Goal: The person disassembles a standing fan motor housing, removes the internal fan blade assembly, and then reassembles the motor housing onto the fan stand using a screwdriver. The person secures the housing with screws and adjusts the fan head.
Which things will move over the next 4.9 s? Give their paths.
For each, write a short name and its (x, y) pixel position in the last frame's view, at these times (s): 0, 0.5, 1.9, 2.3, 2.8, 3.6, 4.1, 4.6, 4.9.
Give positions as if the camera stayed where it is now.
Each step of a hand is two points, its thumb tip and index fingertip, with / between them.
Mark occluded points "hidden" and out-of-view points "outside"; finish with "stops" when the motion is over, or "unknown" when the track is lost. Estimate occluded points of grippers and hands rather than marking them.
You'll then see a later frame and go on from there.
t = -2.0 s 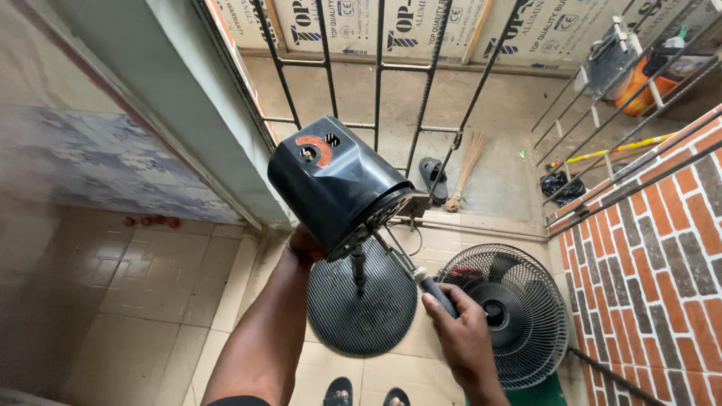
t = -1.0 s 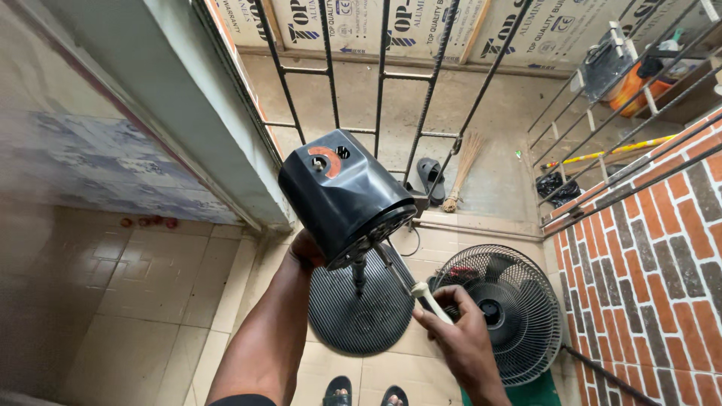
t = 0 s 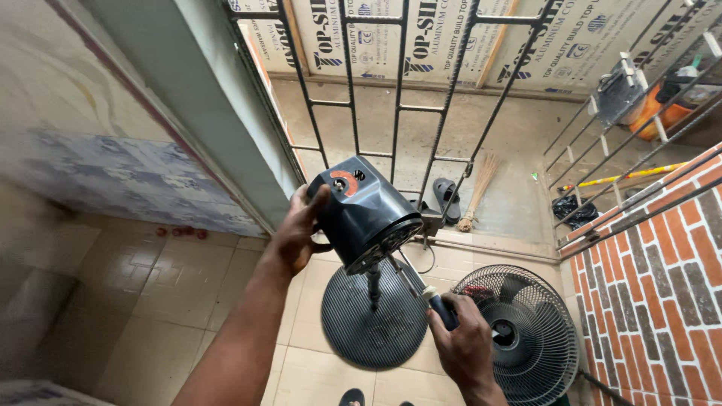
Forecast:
grey and white screwdriver: (429, 293) (426, 294) (431, 301) (428, 296) (428, 307) (426, 308) (419, 312) stops
left hand: (327, 194)/(316, 188) (344, 202)/(321, 193) (346, 211)/(331, 200) (349, 207)/(327, 197) (348, 206)/(332, 195) (338, 211)/(324, 195) stops
right hand: (429, 310)/(441, 298) (427, 308)/(431, 306) (439, 291)/(427, 311) (428, 296)/(426, 311) (421, 310)/(426, 317) (428, 296)/(411, 310) (424, 295)/(413, 299) (411, 301)/(404, 304) (424, 298)/(413, 302)

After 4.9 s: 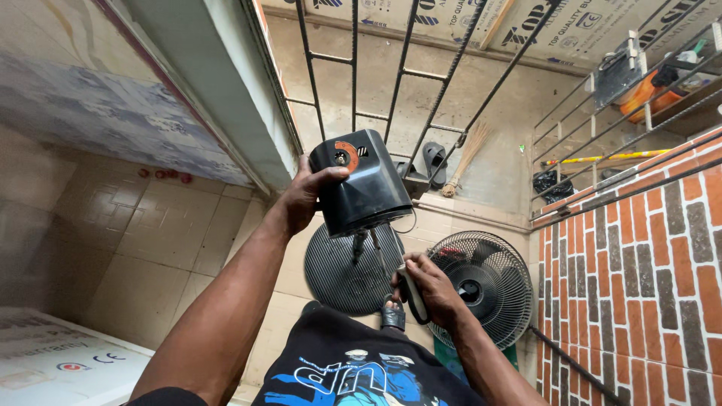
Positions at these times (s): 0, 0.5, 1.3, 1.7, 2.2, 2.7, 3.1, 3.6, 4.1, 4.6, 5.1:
grey and white screwdriver: (404, 271) (405, 270) (430, 215) (418, 217) (418, 179) (410, 184) (415, 194) (420, 241) (415, 236) (420, 233) (411, 234)
left hand: (343, 172)/(327, 152) (342, 171)/(328, 151) (332, 205)/(326, 196) (317, 194)/(341, 191) (331, 212)/(331, 199) (324, 208)/(331, 193) (327, 206)/(326, 179) (329, 200)/(327, 176) (335, 202)/(331, 176) (351, 209)/(321, 163) (364, 241)/(340, 184)
right hand: (410, 260)/(399, 263) (403, 260)/(394, 261) (410, 174)/(404, 188) (388, 205)/(397, 206) (376, 190)/(394, 129) (369, 200)/(393, 136) (372, 209)/(396, 143) (406, 216)/(404, 190) (387, 220)/(398, 192) (390, 222)/(395, 187) (385, 232)/(392, 197)

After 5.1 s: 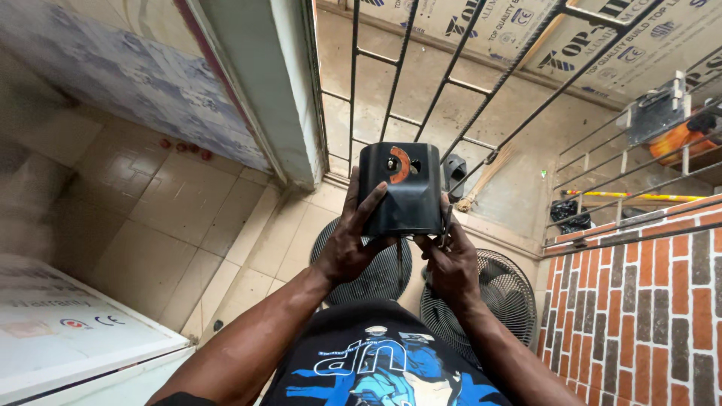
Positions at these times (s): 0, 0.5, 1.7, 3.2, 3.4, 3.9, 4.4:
black fan motor housing: (400, 188) (398, 189) (398, 183) (400, 187) (399, 187) (418, 181) (396, 174)
grey and white screwdriver: (441, 246) (445, 247) (454, 254) (439, 253) (434, 255) (432, 298) (438, 259)
left hand: (396, 246)/(383, 187) (380, 239)/(364, 202) (358, 206)/(348, 182) (383, 156)/(371, 162) (379, 157)/(369, 161) (447, 228)/(444, 172) (421, 204)/(427, 162)
right hand: (414, 241)/(428, 207) (414, 237)/(440, 204) (429, 233)/(447, 201) (412, 243)/(410, 248) (409, 241)/(411, 244) (426, 307)/(426, 284) (443, 274)/(436, 258)

